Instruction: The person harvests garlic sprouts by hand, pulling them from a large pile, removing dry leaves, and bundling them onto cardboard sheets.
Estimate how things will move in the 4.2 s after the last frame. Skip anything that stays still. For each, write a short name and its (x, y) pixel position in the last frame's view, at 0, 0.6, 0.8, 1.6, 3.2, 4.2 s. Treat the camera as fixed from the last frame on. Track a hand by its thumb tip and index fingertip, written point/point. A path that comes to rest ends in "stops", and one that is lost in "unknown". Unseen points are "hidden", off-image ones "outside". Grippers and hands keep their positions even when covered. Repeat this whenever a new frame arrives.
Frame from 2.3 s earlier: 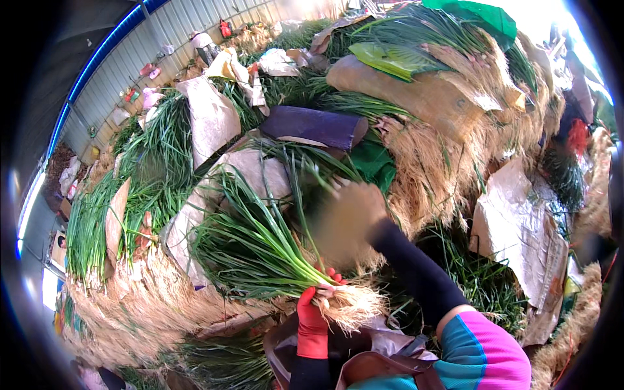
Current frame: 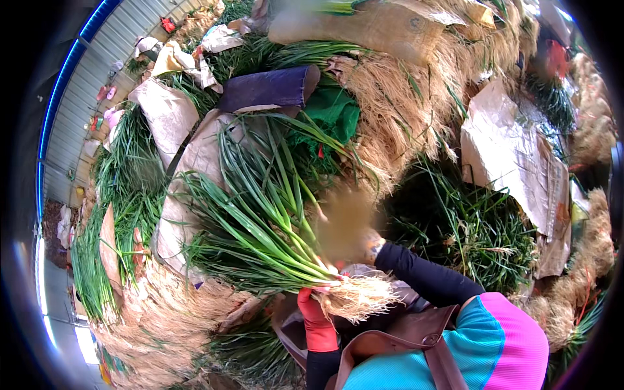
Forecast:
bunch of green garlic sprouts: (275, 250) (270, 244) (271, 239) (268, 250) (255, 261) (267, 246)
single garlic sprout: (322, 135) (322, 135) (322, 135) (322, 135) (322, 135) (287, 187)
left hand: (306, 286)/(314, 259) (293, 287)/(297, 254) (295, 274)/(299, 249) (288, 297)/(291, 263) (275, 317)/(280, 276) (317, 256)/(327, 263)
right hand: (327, 253)/(324, 234) (336, 215)/(331, 216) (341, 250)/(336, 251) (308, 238)/(294, 223) (274, 250)/(271, 236) (330, 228)/(333, 219)

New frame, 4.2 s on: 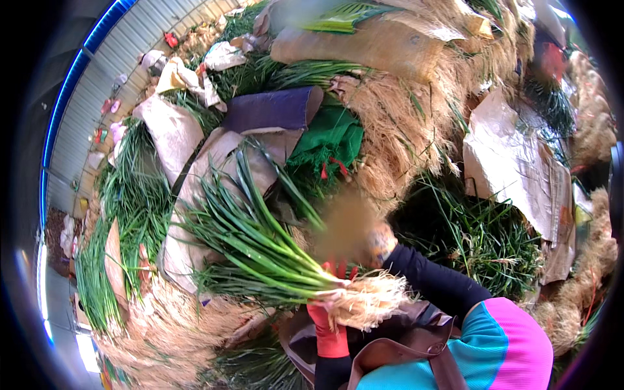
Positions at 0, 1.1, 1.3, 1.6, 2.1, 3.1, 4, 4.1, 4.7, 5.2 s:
bunch of green garlic sprouts: (281, 261) (287, 274) (279, 282) (282, 289) (296, 282) (214, 377) (243, 381) (249, 373) (255, 366) (255, 366)
left hand: (329, 271)/(340, 278) (313, 312)/(329, 286) (309, 325)/(328, 292) (319, 306)/(338, 277) (364, 261)/(360, 239) (319, 271)/(330, 255) (277, 352)/(273, 344) (290, 345)/(286, 335) (312, 341)/(316, 336) (315, 355)/(320, 357)
right hand: (343, 245)/(346, 236) (324, 260)/(321, 264) (330, 263)/(313, 272) (384, 237)/(386, 236) (405, 234)/(390, 215) (342, 288)/(334, 266) (286, 346)/(279, 340) (297, 341)/(293, 335) (291, 342)/(286, 336) (230, 344)/(216, 341)

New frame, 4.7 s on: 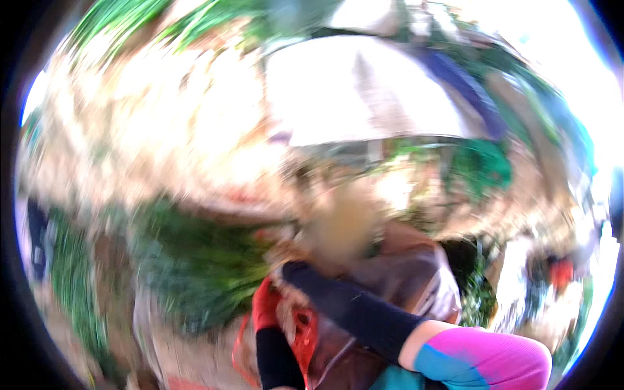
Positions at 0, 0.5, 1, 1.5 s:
white and purple woven tarp: (375, 90) (375, 90) (366, 90) (449, 154)
left hand: (272, 280)/(278, 277) (287, 303)/(283, 307) (377, 197)/(373, 207) (386, 187)/(389, 166)
right hand: (260, 267)/(257, 255) (243, 229)/(225, 209) (495, 113)/(493, 109) (558, 249)/(558, 248)

